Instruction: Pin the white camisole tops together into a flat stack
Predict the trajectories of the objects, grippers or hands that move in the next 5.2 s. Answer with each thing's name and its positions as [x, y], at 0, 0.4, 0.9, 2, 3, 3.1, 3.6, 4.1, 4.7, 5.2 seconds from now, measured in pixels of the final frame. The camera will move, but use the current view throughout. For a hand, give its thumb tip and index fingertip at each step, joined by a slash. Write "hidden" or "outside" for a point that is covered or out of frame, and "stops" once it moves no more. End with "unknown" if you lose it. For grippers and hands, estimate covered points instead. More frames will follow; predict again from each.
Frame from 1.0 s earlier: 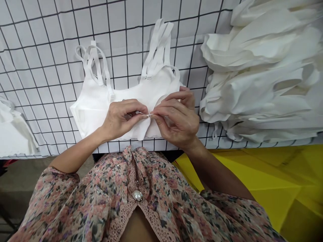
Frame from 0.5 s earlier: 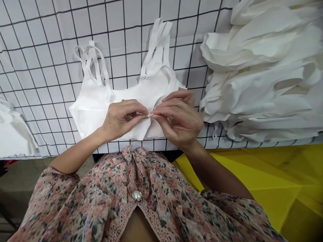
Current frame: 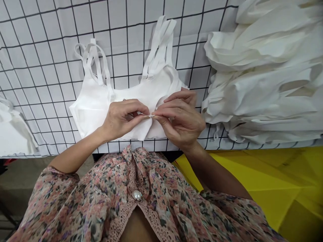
left hand: [152, 116]/[148, 118] [153, 118]/[148, 118] [152, 117]/[148, 118] [151, 117]/[148, 120] [151, 118]/[148, 120] [151, 117]/[148, 120] [150, 117]/[148, 119] [142, 113]/[148, 113] [145, 112]/[143, 116] [152, 113]/[147, 113]
right hand: [152, 116]/[152, 117] [154, 116]/[153, 117] [155, 118]/[154, 120] [157, 120]/[152, 123] [156, 119]/[151, 120] [156, 118]/[151, 119] [159, 117]/[149, 122] [156, 103]/[155, 108] [150, 82]/[145, 82] [150, 112]/[158, 115]

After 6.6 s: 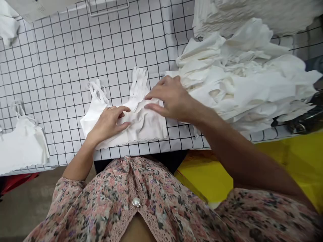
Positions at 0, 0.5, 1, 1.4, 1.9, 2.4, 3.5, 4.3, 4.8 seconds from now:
white camisole top: [127, 122] [127, 129] [124, 124] [125, 125] [123, 131] [125, 124] [120, 123] [121, 124] [119, 134]
left hand: [128, 122]/[130, 113] [115, 133]/[112, 116] [91, 123]/[88, 121] [93, 124]/[92, 120] [95, 135]/[98, 122] [110, 123]/[93, 109] [141, 124]/[134, 106] [139, 128]/[134, 110] [115, 130]/[98, 113]
right hand: [144, 101]/[145, 101] [140, 131]/[138, 109] [142, 130]/[142, 118] [143, 128]/[142, 123] [146, 129]/[147, 121] [148, 122]/[154, 105] unknown

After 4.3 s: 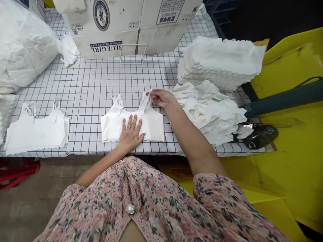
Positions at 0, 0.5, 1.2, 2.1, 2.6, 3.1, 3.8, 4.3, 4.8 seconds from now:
white camisole top: hidden hidden hidden [246, 24] [170, 77] [149, 102] [160, 86] [189, 69] [185, 58]
left hand: [144, 134]/[142, 120] [125, 131]/[114, 116] [126, 113]/[127, 102] [265, 1]/outside [164, 49]/[154, 62] [171, 62]/[162, 68] [157, 60]/[144, 71] [172, 33]/[155, 38] outside/[120, 15]
right hand: [148, 94]/[152, 93] [138, 138]/[142, 121] [232, 77]/[229, 85] unknown

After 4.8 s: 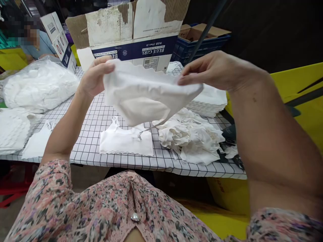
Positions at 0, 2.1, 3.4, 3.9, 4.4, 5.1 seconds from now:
white camisole top: [149, 94] [132, 97] [132, 140] [132, 144] [133, 148] [133, 148]
left hand: [124, 65]/[114, 77] [100, 97]/[100, 93] [109, 143]/[112, 138] [120, 142]/[114, 130] [117, 117]/[117, 118] [121, 118]/[121, 118]

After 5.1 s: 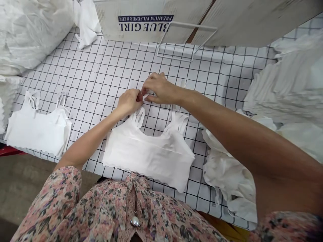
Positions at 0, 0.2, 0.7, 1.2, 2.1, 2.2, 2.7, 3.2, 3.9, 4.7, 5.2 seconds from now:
white camisole top: [149, 155] [148, 153] [147, 153] [148, 161] [150, 159] [150, 161] [152, 164] [152, 163] [153, 157] stops
left hand: [140, 102]/[140, 103] [141, 102]/[141, 100] [138, 101]/[140, 100] [137, 123]/[145, 128] [138, 116]/[144, 120] [139, 116]/[145, 122] [139, 152]/[137, 151] [145, 160]/[140, 156] [135, 142]/[133, 140] [139, 146]/[138, 145] [140, 147]/[135, 147]
right hand: [143, 98]/[142, 98] [140, 104]/[142, 101] [165, 95]/[174, 95] [158, 151]/[155, 151] [129, 166]/[139, 166] [135, 165]/[136, 162] [144, 146]/[146, 147] [137, 156]/[137, 153] [145, 136]/[146, 138] [141, 142]/[142, 145] [136, 145]/[142, 149]

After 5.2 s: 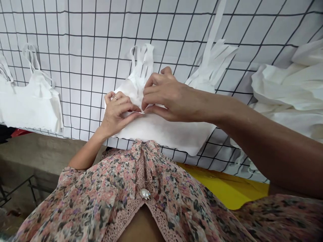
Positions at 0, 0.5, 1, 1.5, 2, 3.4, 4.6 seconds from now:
white camisole top: [159, 124] [160, 124] [159, 125] [160, 121] [160, 120] [154, 118] [172, 138]
left hand: [144, 113]/[138, 114] [143, 113]/[138, 114] [140, 112]/[136, 114] [134, 108]/[131, 110] [126, 108]/[120, 98] outside [269, 108]/[274, 104]
right hand: [139, 111]/[147, 115] [135, 113]/[146, 115] [133, 110]/[140, 116] [131, 58]/[143, 59] [118, 45]/[117, 34] outside [254, 102]/[249, 98]

